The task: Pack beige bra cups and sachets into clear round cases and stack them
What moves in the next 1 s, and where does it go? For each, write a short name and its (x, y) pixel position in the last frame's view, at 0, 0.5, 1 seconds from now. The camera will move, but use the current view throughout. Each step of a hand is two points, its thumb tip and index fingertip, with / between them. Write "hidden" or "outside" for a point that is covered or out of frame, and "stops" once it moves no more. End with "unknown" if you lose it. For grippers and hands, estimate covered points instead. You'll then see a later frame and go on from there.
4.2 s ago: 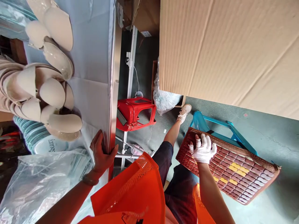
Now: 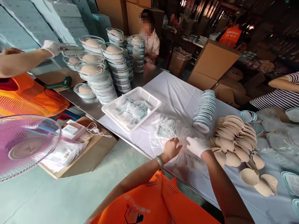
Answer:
left hand: (180, 145)/(178, 143) (174, 143)/(170, 145) (174, 145)/(175, 144)

